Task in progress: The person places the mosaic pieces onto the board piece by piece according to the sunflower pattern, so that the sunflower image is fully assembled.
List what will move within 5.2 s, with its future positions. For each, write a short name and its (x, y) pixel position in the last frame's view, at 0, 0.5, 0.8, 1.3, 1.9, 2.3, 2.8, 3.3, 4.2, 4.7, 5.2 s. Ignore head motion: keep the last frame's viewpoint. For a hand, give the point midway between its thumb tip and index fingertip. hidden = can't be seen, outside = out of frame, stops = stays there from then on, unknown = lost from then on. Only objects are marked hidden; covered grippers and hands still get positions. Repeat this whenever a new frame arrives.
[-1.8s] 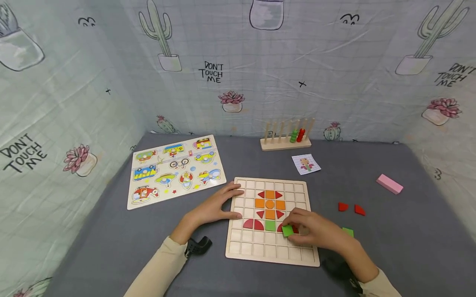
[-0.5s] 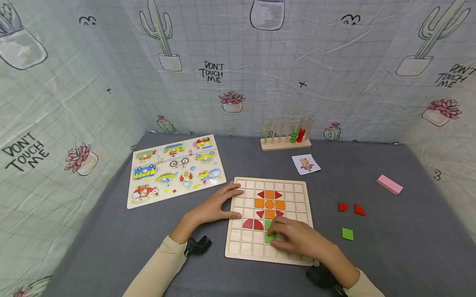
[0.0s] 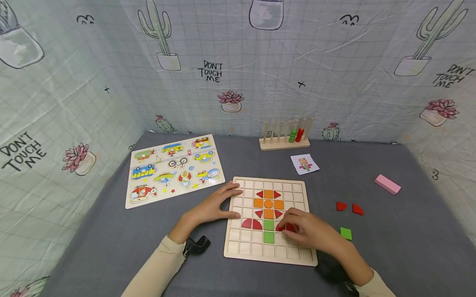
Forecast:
red quarter-circle mosaic tile: (341, 206) (341, 206) (339, 208) (337, 210) (335, 212) (335, 212) (333, 219) (318, 226) (282, 239) stops
right hand: (280, 234) (311, 222) (323, 217) (337, 214) (334, 214) (333, 215) (329, 221) (312, 230) (279, 246) (277, 246) (282, 241)

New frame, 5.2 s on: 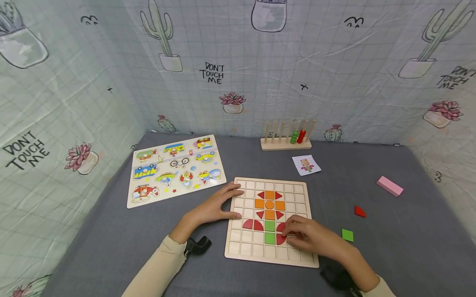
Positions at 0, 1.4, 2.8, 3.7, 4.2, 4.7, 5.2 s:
red quarter-circle mosaic tile: (359, 212) (360, 212) (344, 212) (296, 222) (270, 236) (258, 244) (259, 242)
right hand: (283, 242) (353, 215) (342, 215) (294, 225) (267, 240) (256, 248) (253, 249)

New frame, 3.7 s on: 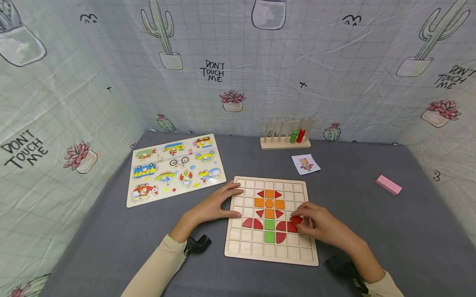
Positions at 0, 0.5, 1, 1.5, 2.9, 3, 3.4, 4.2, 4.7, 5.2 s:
red quarter-circle mosaic tile: (296, 220) (270, 235) (258, 243) (259, 241) (259, 235) stops
right hand: (293, 223) (266, 239) (256, 247) (252, 247) (256, 241) (256, 241) (261, 240) (307, 227) (330, 227) (343, 231)

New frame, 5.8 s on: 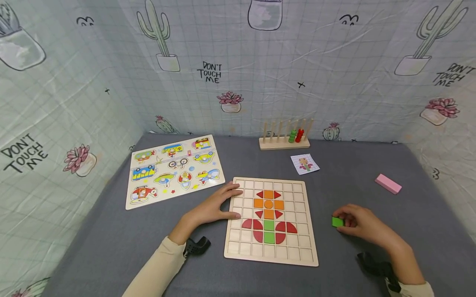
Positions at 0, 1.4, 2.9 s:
green square mosaic tile: (338, 222) (291, 236) hidden
right hand: (335, 225) (286, 241) unknown

